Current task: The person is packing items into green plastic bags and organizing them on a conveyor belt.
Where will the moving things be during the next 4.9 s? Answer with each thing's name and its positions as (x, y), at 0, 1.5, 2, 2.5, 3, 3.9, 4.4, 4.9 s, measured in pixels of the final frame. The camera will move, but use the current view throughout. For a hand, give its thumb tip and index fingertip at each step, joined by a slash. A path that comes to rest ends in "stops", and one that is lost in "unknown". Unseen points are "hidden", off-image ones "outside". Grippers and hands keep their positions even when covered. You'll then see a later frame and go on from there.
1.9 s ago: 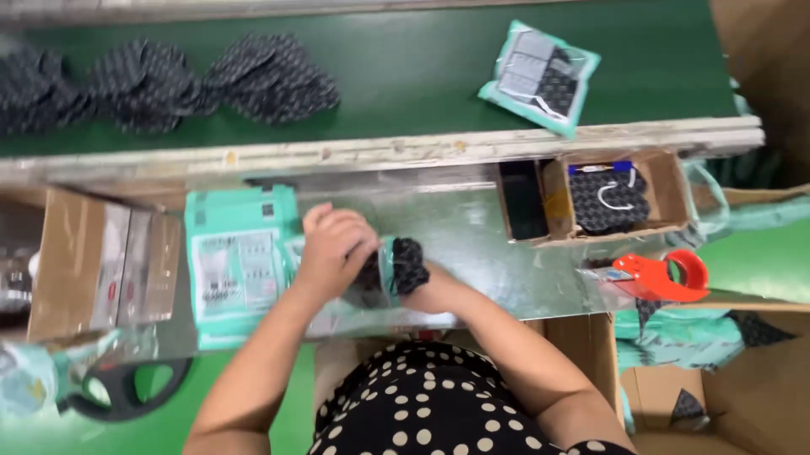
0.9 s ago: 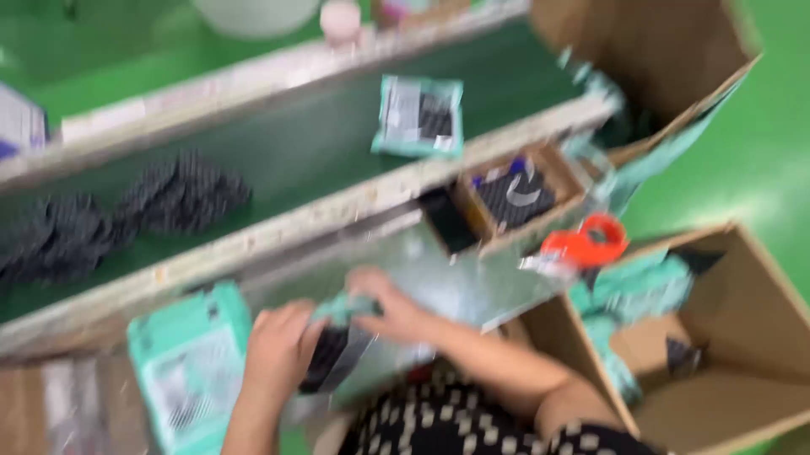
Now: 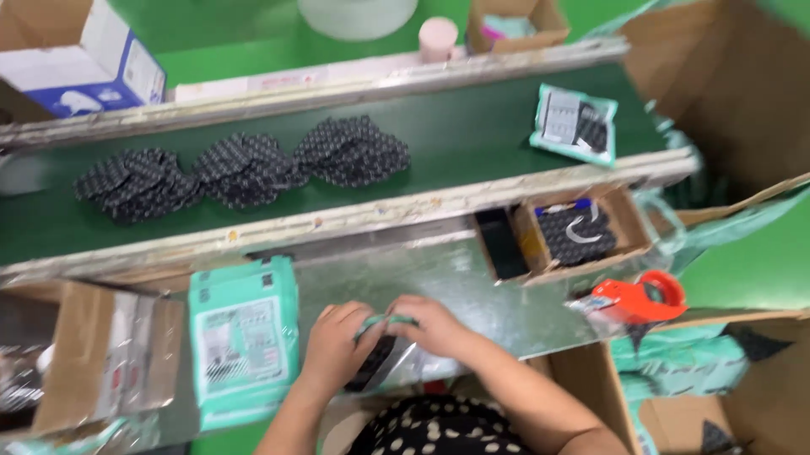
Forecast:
green plastic mask bag: (377, 350) (482, 151) (531, 109) stops
stack of black patterned masks: (372, 360) (477, 149) (535, 107) stops
right hand: (394, 328)/(393, 321) (460, 227)/(450, 222) (406, 301)/(396, 292) (407, 305)/(396, 296) (410, 304)/(399, 295) (410, 303)/(398, 293) (408, 303)/(396, 293) (397, 318)/(394, 309)

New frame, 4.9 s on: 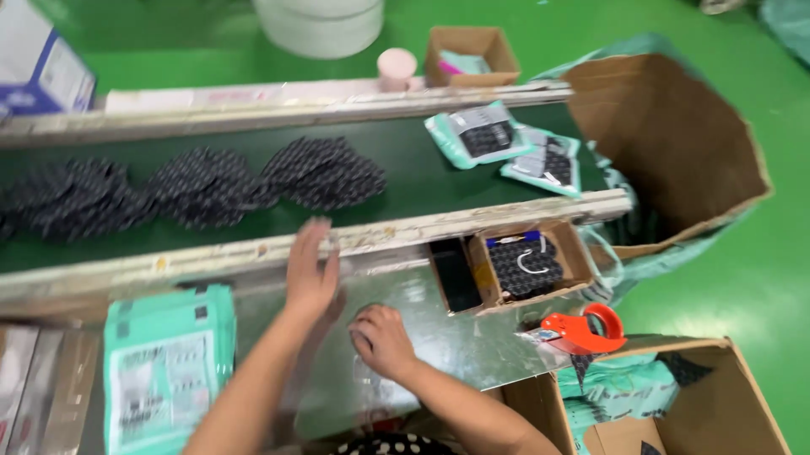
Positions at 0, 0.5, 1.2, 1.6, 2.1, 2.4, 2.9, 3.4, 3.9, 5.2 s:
stack of black patterned masks: (323, 173) (308, 163) (339, 335) (338, 329) (353, 341) (365, 314) (362, 331) (362, 347) (367, 318) (349, 326)
green plastic mask bag: (168, 369) (168, 369) (168, 369) (168, 369) (168, 369) (168, 369) (162, 369) (156, 379) (143, 372) (280, 361)
left hand: (334, 253)/(323, 229) (333, 190)/(340, 164) (337, 369)/(308, 302) (330, 358)/(305, 298) (243, 341)/(247, 322) (188, 329)/(171, 326) (178, 330)/(158, 324) (180, 325)/(162, 317) (165, 322)/(138, 321) (305, 320)/(301, 316)
right hand: (355, 339)/(352, 331) (347, 339)/(344, 331) (357, 358)/(357, 303) (352, 369)/(340, 331) (361, 343)/(350, 321) (366, 338)/(361, 330) (371, 344)/(367, 325) (367, 355)/(359, 335) (376, 341)/(366, 323) (352, 357)/(350, 344)

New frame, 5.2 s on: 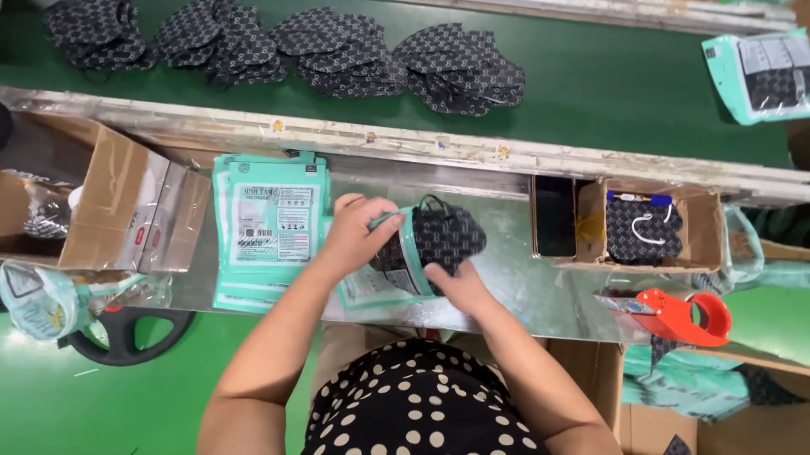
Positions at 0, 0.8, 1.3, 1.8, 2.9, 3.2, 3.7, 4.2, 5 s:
stack of black patterned masks: (433, 240) (401, 289) (406, 287) (540, 185) hidden hidden hidden hidden hidden
green plastic mask bag: (383, 259) (413, 285) (422, 279) (552, 177) hidden hidden hidden hidden hidden
stack of black patterned masks: (458, 68) (458, 68) (458, 68) (458, 68) (448, 233) (469, 243) (453, 247) (461, 238) (411, 265)
green plastic mask bag: (275, 221) (275, 221) (275, 221) (275, 221) (275, 221) (275, 221) (276, 214) (378, 222) (404, 256)
left hand: (398, 222)/(394, 217) (427, 252)/(423, 244) (428, 254)/(424, 247) (439, 143)/(446, 114) (422, 247)/(424, 200) (361, 211)/(367, 202) (303, 186)/(288, 182) (415, 261)/(415, 252) (421, 228)/(417, 227)
right hand: (425, 269)/(425, 256) (432, 258)/(434, 242) (436, 257)/(432, 251) (537, 232)/(531, 222) (445, 258)/(458, 225) (466, 260)/(461, 241) (457, 260)/(464, 242) (432, 264)/(429, 250) (423, 278)/(420, 269)

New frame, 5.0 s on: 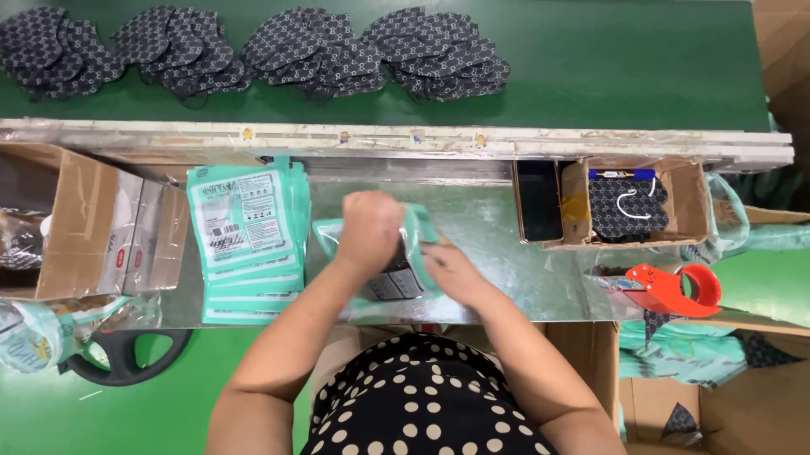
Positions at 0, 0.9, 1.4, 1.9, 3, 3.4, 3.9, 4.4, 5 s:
stack of black patterned masks: (392, 263) (404, 280) (561, 134) (664, 73) (664, 73) (664, 73) (664, 73) hidden hidden
green plastic mask bag: (382, 255) (413, 270) (564, 133) (663, 68) (663, 68) (663, 68) (663, 68) hidden hidden
stack of black patterned masks: (437, 54) (437, 54) (437, 54) (434, 34) (417, 262) (440, 251) (443, 255) (472, 216) (406, 239)
green plastic mask bag: (243, 221) (243, 221) (243, 221) (243, 221) (243, 221) (267, 227) (279, 221) (373, 215) (376, 260)
left hand: (407, 222)/(403, 222) (417, 245)/(410, 239) (415, 133)/(402, 96) (449, 80)/(459, 42) (385, 239)/(387, 215) (265, 186)/(262, 178) (292, 187)/(282, 181) (382, 253)/(394, 241) (393, 218)/(395, 218)
right hand: (415, 272)/(410, 263) (425, 253)/(423, 248) (517, 204)/(510, 204) (456, 241)/(460, 221) (426, 262)/(436, 216) (442, 260)/(445, 236) (455, 258)/(456, 239) (452, 236)/(452, 224) (417, 273)/(414, 256)

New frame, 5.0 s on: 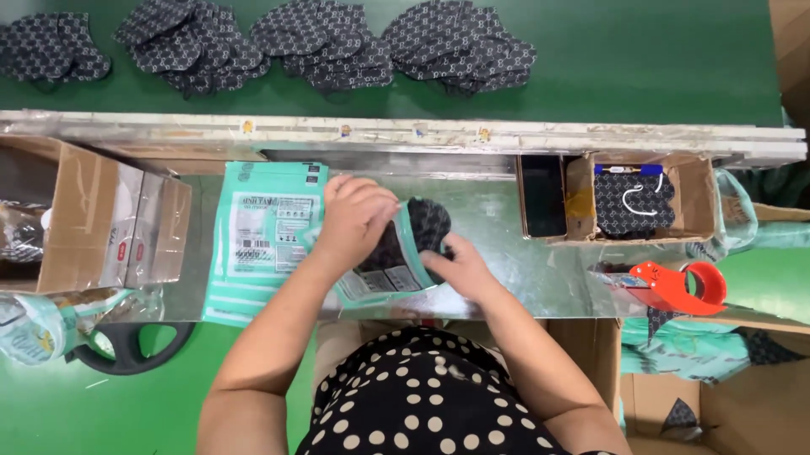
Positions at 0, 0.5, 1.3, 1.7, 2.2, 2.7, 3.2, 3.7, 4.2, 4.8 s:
stack of black patterned masks: (408, 236) (392, 264) (500, 174) (729, 55) stops
green plastic mask bag: (377, 257) (408, 253) (509, 169) (730, 50) stops
stack of black patterned masks: (459, 47) (459, 47) (459, 47) (449, 48) (455, 248) (430, 253) (435, 251) (436, 247) (449, 226) (398, 280)
green plastic mask bag: (268, 231) (268, 231) (268, 231) (268, 231) (268, 231) (268, 231) (269, 221) (302, 215) (369, 230) (378, 275)
left hand: (395, 214)/(397, 214) (414, 234)/(408, 224) (396, 145)/(394, 124) (482, 94)/(468, 38) (431, 258)/(460, 254) (413, 293)/(416, 219) (300, 192)/(297, 179) (334, 222)/(329, 212) (403, 245)/(397, 216) (410, 238)/(416, 239)
right hand: (418, 270)/(415, 253) (430, 256)/(435, 239) (504, 222)/(499, 216) (448, 245)/(451, 231) (467, 247)/(480, 225) (421, 275)/(452, 224) (441, 266)/(432, 245) (424, 272)/(421, 256) (426, 254)/(424, 242) (410, 288)/(407, 281)

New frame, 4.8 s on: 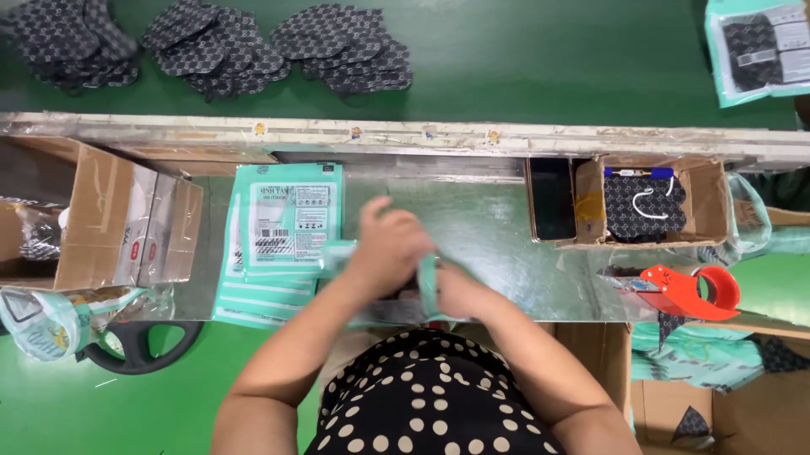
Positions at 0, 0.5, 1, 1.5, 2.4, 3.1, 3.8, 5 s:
stack of black patterned masks: (402, 281) (401, 278) (410, 258) (695, 59) stops
green plastic mask bag: (382, 276) (412, 269) (422, 253) (703, 52) stops
stack of black patterned masks: (342, 49) (342, 49) (342, 49) (457, 45) (419, 252) (452, 250) (464, 215) (397, 256)
green plastic mask bag: (290, 219) (290, 219) (290, 219) (290, 219) (290, 219) (282, 216) (361, 192) (402, 247)
left hand: (415, 238)/(421, 240) (421, 243)/(417, 234) (415, 223)/(413, 215) (482, 96)/(472, 42) (401, 274)/(401, 209) (328, 190)/(329, 180) (384, 241)/(394, 227) (408, 215)/(403, 213)
right hand: (415, 289)/(412, 282) (428, 252)/(428, 227) (456, 250)/(457, 245) (437, 256)/(438, 236) (438, 276)/(450, 228) (451, 260)/(445, 240) (445, 243)/(447, 230) (434, 261)/(430, 244)

